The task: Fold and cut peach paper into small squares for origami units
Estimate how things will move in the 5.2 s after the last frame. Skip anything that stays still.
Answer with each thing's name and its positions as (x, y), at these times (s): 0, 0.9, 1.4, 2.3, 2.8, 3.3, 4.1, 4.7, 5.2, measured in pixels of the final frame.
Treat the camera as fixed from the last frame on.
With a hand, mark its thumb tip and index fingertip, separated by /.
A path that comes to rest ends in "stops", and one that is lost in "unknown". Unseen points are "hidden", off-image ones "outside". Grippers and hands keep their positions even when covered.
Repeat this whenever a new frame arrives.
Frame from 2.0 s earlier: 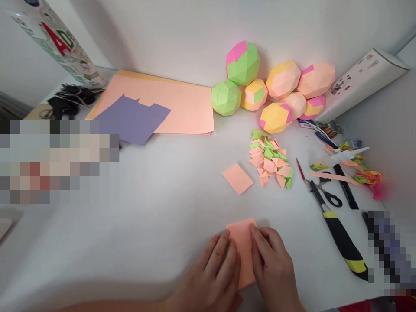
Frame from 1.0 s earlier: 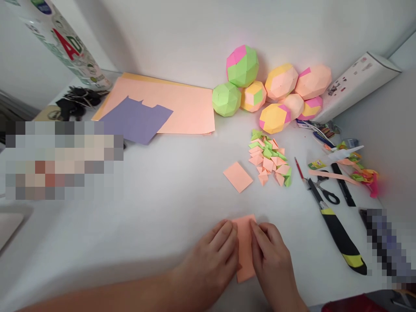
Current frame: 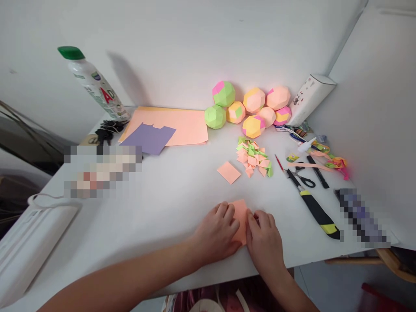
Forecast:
peach paper sheet: (239, 223) (243, 225) (241, 222) (226, 208) (226, 212) (242, 206) (233, 202) (234, 212) (230, 208)
left hand: (239, 241)/(230, 228) (241, 246)/(230, 229) (243, 252)/(236, 229) (222, 199)/(215, 208) (223, 212)/(223, 218) (230, 225)/(235, 217) (227, 197)/(225, 194) (218, 219)/(228, 212) (217, 222)/(223, 221)
right hand: (252, 221)/(247, 212) (264, 237)/(262, 222) unknown

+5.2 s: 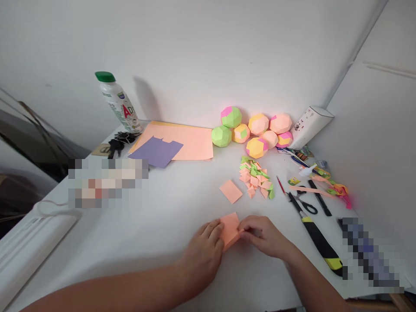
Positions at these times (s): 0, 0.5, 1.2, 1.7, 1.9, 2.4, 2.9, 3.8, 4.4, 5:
left hand: (215, 245)/(220, 244) (225, 267)/(228, 253) (227, 267)/(230, 247) (229, 266)/(228, 248) (228, 265)/(228, 248) (226, 265)/(227, 247) (228, 264)/(227, 247) (233, 283)/(229, 248) (224, 311)/(227, 249) (227, 263)/(222, 251)
right hand: (241, 233)/(242, 238) (240, 222)/(242, 231) (238, 223)/(235, 228) (238, 222)/(237, 225) (238, 223)/(235, 228) (239, 224)/(235, 228) (239, 224)/(234, 227) (238, 223)/(235, 227) (232, 236)/(229, 217) (243, 242)/(239, 243)

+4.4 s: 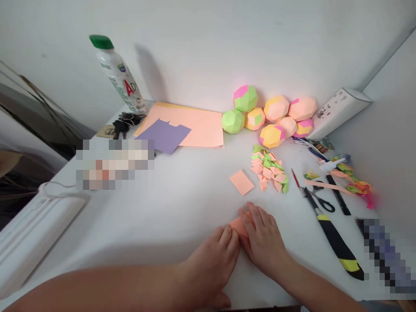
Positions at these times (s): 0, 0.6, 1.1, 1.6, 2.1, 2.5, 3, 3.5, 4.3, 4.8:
peach paper sheet: (240, 228) (244, 231) (245, 232) (247, 243) (247, 238) (249, 239) (258, 237) (254, 222) (246, 219) (246, 229)
left hand: (233, 302)/(237, 242) (237, 255)/(232, 244) (242, 235)/(237, 241) (245, 239)/(240, 247) (248, 236)/(244, 242) (243, 230)/(239, 236) (260, 239)/(248, 235) (260, 219)/(239, 217) (246, 211)/(247, 203) (246, 247)/(258, 223)
right hand: (243, 229)/(240, 210) (255, 237)/(251, 238) (254, 237)/(250, 242) (262, 231)/(258, 235) (254, 232)/(252, 235) (259, 234)/(263, 238) (267, 233)/(269, 235) (266, 218)/(270, 218) (268, 216)/(265, 219) (324, 227)/(323, 216)

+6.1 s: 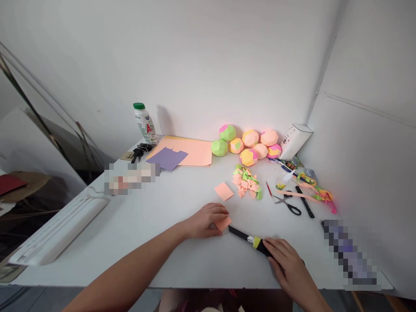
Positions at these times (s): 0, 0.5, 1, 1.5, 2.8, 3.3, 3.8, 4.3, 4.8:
peach paper sheet: (222, 223) (222, 223) (223, 223) (223, 224) hidden (228, 225) (229, 225) (231, 226) (228, 231)
black and yellow utility knife: (264, 247) (263, 247) (263, 247) (263, 246) (257, 250) (255, 244) (254, 238) (250, 230) (258, 221)
right hand: (270, 256)/(261, 242) (270, 257)/(261, 242) (269, 256)/(260, 242) (269, 257)/(260, 242) (266, 261)/(255, 248) (264, 253)/(253, 241) (260, 243)/(250, 233) (255, 235)/(246, 226) (263, 227)/(256, 218)

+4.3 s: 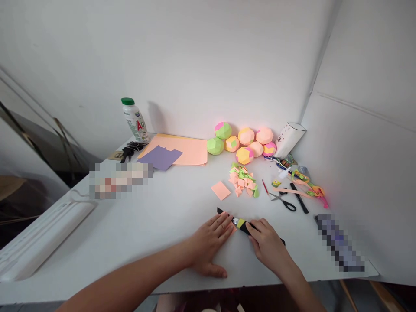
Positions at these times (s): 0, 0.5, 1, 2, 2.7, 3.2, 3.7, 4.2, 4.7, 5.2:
peach paper sheet: (229, 224) (226, 230) (226, 236) (225, 230) (225, 230) (226, 229) stops
black and yellow utility knife: (248, 228) (256, 219) (261, 219) (268, 262) (267, 261) (264, 265) (258, 268) (257, 263) (252, 250) (251, 238)
left hand: (226, 280)/(236, 226) (229, 247)/(228, 225) (221, 242)/(232, 232) (225, 243)/(226, 228) (225, 242)/(226, 229) (230, 263)/(228, 226) (227, 284)/(230, 227) unknown
right hand: (254, 233)/(244, 224) (261, 224)/(254, 215) (264, 225)/(259, 214) (277, 274)/(266, 257) (277, 274)/(266, 258) (273, 277)/(263, 261) (266, 281)/(258, 267) (264, 272)/(254, 261) (257, 257)/(248, 247) (256, 245)/(248, 235)

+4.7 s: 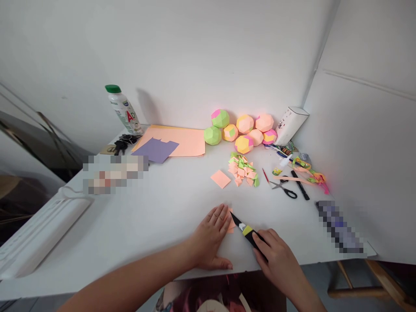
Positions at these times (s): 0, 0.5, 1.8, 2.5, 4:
peach paper sheet: (229, 221) (229, 221) (229, 221) (228, 219) (208, 196)
black and yellow utility knife: (254, 238) (252, 226) (272, 257) (270, 253) (274, 223)
left hand: (233, 272)/(232, 216) (233, 263)/(231, 214) (223, 229)/(233, 219) (228, 230)/(235, 216) (217, 207)/(214, 195)
right hand: (258, 245)/(250, 235) (258, 233)/(249, 223) (281, 270)/(270, 253) (279, 266)/(268, 249) (278, 230)/(274, 218)

